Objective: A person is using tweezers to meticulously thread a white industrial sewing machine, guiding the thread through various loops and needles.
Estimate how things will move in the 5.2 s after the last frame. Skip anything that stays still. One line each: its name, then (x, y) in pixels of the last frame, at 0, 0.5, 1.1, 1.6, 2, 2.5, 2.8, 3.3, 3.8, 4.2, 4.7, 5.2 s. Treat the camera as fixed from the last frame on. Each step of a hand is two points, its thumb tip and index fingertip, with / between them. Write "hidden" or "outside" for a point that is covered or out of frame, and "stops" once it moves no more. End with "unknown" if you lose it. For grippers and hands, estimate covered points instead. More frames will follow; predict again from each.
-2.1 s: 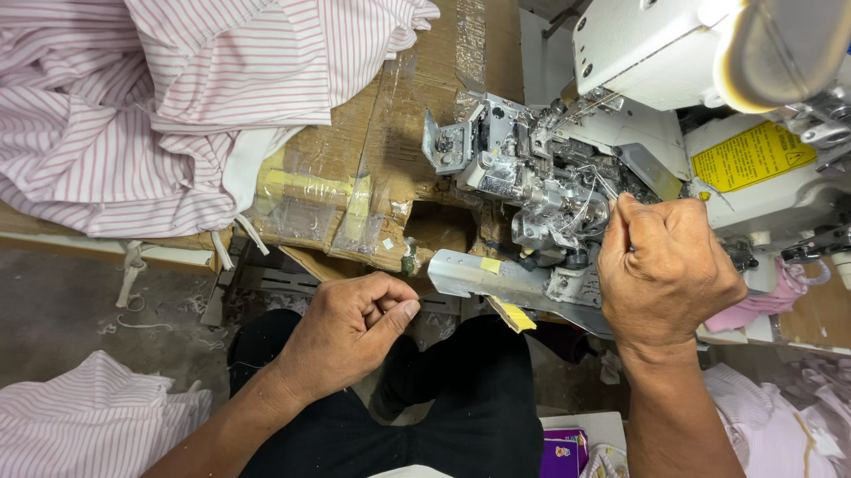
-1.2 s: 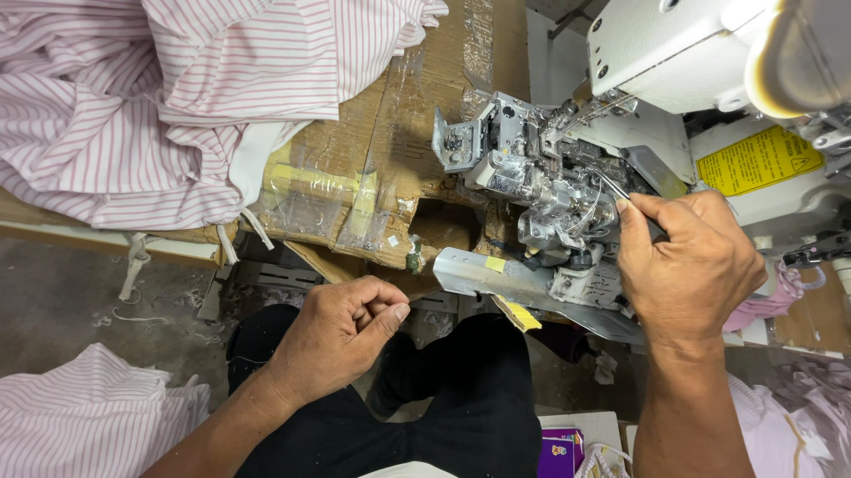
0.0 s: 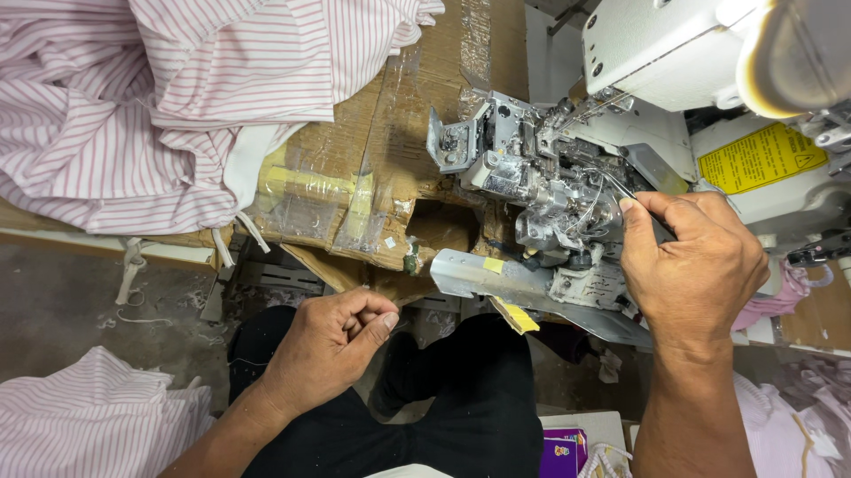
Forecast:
metal tweezers: (629, 195) (627, 195) (625, 194) (624, 196) (623, 195) (620, 196) (621, 195) (624, 199) (603, 277) (601, 303) (644, 275) (674, 207)
white thread: (597, 200) (598, 200) (597, 199) (596, 200) (597, 199) (596, 200) (597, 199) (599, 202) (580, 251) (578, 258) (605, 244) (633, 203)
left hand: (392, 320)/(396, 326) (390, 322)/(395, 326) (387, 325)/(394, 326) (386, 326)/(393, 329) (384, 327)/(390, 326) (376, 331)/(383, 329) (375, 333)/(381, 330) (373, 334)/(380, 332) (575, 258)/(576, 230) (574, 271)/(565, 277) (597, 242)/(571, 267) (591, 297)/(572, 304)
right hand: (632, 202)/(637, 201) (632, 201)/(637, 198) (634, 201)/(634, 205) (629, 202)/(631, 205) (628, 201)/(629, 207) (632, 205)/(625, 210) (629, 207)/(627, 204) (627, 204)/(635, 199) (600, 282)/(611, 273) (605, 308)/(609, 300) (655, 282)/(659, 274) (684, 212)/(684, 212)

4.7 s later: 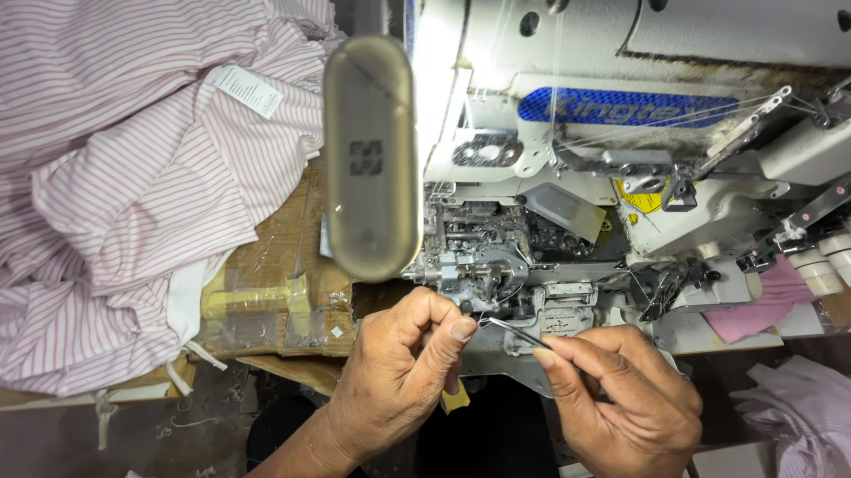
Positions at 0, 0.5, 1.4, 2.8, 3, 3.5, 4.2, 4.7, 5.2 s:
metal tweezers: (535, 341) (561, 257) (539, 253) (540, 247) (538, 245) (536, 239) (515, 237) (519, 247) (548, 290)
white thread: (484, 319) (520, 262) hidden (511, 263) (510, 262) (509, 260) (503, 258) (481, 257) (490, 260)
left hand: (467, 322)/(456, 349) (487, 374)/(474, 383) (434, 389)/(427, 399) (419, 395)/(411, 406) (420, 395)/(412, 406) (413, 396)/(405, 409) (402, 403)/(394, 416) (462, 273)/(454, 223) (463, 252)/(464, 257)
right hand: (546, 347)/(550, 337) (571, 261)/(573, 259) (545, 251)/(544, 254) (542, 251)/(551, 248) (538, 249)/(551, 238) (540, 244)/(554, 224) (523, 229)/(541, 248) (535, 243)/(533, 248) (551, 292)/(558, 279)

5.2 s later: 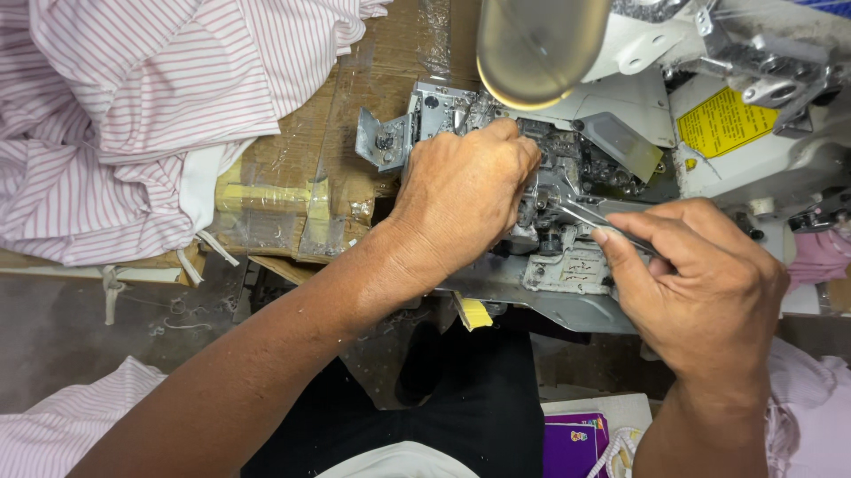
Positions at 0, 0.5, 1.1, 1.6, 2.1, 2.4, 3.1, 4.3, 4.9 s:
metal tweezers: (598, 223) (595, 226) (640, 186) (676, 198) (607, 196) (591, 181) (569, 185) stops
white thread: (537, 186) (535, 189) (498, 192) (457, 196) (462, 209) (441, 216) (497, 221) (413, 223) (424, 247)
left hand: (510, 173)/(509, 180) (505, 169)/(507, 182) (519, 156)/(512, 163) (406, 171)/(414, 179) (423, 190)/(427, 204) (456, 236)/(435, 213) (445, 230)/(468, 248) (303, 258)/(328, 270) (333, 280)/(359, 292)
right hand: (601, 226)/(612, 212) (600, 233)/(604, 224) (645, 191)/(653, 194) (673, 201)/(681, 198) (604, 197)/(614, 189) (596, 186)/(600, 182) (579, 183)/(586, 184) (587, 186)/(595, 187) (586, 189)/(592, 190)

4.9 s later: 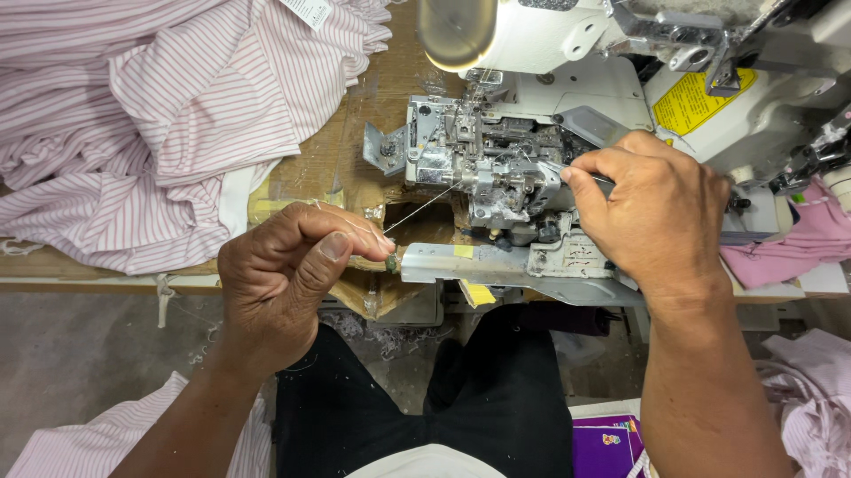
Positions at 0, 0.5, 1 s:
metal tweezers: (561, 169) (613, 232) hidden
white thread: (418, 210) (447, 251) (482, 270)
left hand: (345, 238)/(368, 252) (378, 335)/(408, 304) (437, 368)/(451, 373)
right hand: (572, 172)/(578, 173) (573, 261)/(594, 226) (475, 341)/(453, 319)

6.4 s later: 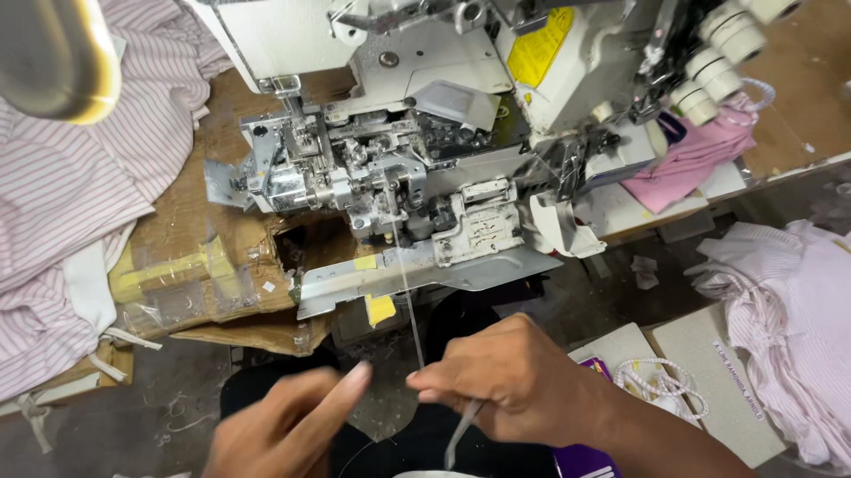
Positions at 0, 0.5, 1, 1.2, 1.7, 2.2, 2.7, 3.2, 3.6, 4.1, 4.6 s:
metal tweezers: (463, 428) (476, 277) (475, 252) (472, 266) (423, 303) (396, 311) (409, 289) (422, 147) (418, 144) stops
white thread: (408, 299) (358, 278) (375, 297) (372, 280) (329, 276) (338, 286) (338, 249) (386, 175) stops
left hand: (331, 417)/(366, 366) (375, 332)/(364, 314) (349, 321)/(347, 314) (333, 304)/(340, 316) (292, 310)/(327, 334) (308, 313)/(339, 338) (332, 296)/(357, 312) (271, 389)/(292, 398) (283, 447)/(288, 462) stops
right hand: (427, 390)/(406, 378) (409, 293)/(389, 295) (395, 284)/(404, 274) (398, 278)/(403, 258) (432, 305)/(438, 277) (409, 313)/(404, 297) (428, 294)/(424, 283) (425, 147)/(426, 136) (418, 146)/(420, 133) stops

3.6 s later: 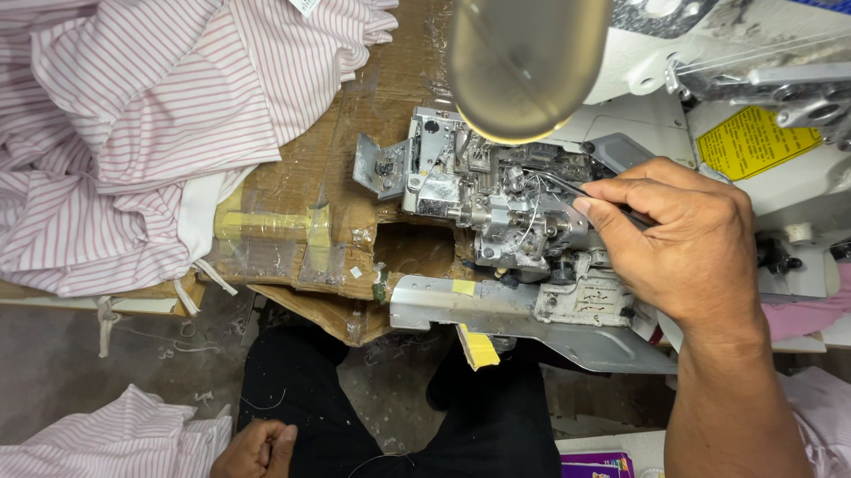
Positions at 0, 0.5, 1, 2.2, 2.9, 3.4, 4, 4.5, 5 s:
metal tweezers: (581, 194) (576, 189) (576, 190) (575, 240) (567, 301) (582, 192) (578, 192) stops
white thread: (533, 212) (534, 212) (534, 214) (531, 209) (528, 275) (526, 217) (532, 210) stops
left hand: (294, 425)/(293, 440) (296, 421)/(293, 437) (296, 423)/(293, 438) (376, 348)/(364, 310) (525, 278)/(515, 293) (368, 177)/(352, 163) (311, 180)/(296, 179) stops
right hand: (581, 196)/(588, 183) (579, 191)/(584, 185) (578, 191)/(584, 185) (579, 251)/(589, 234) (579, 305)/(580, 290) (584, 195)/(592, 184) (588, 187)/(590, 196) (586, 185)/(593, 199) (585, 183)/(596, 204)

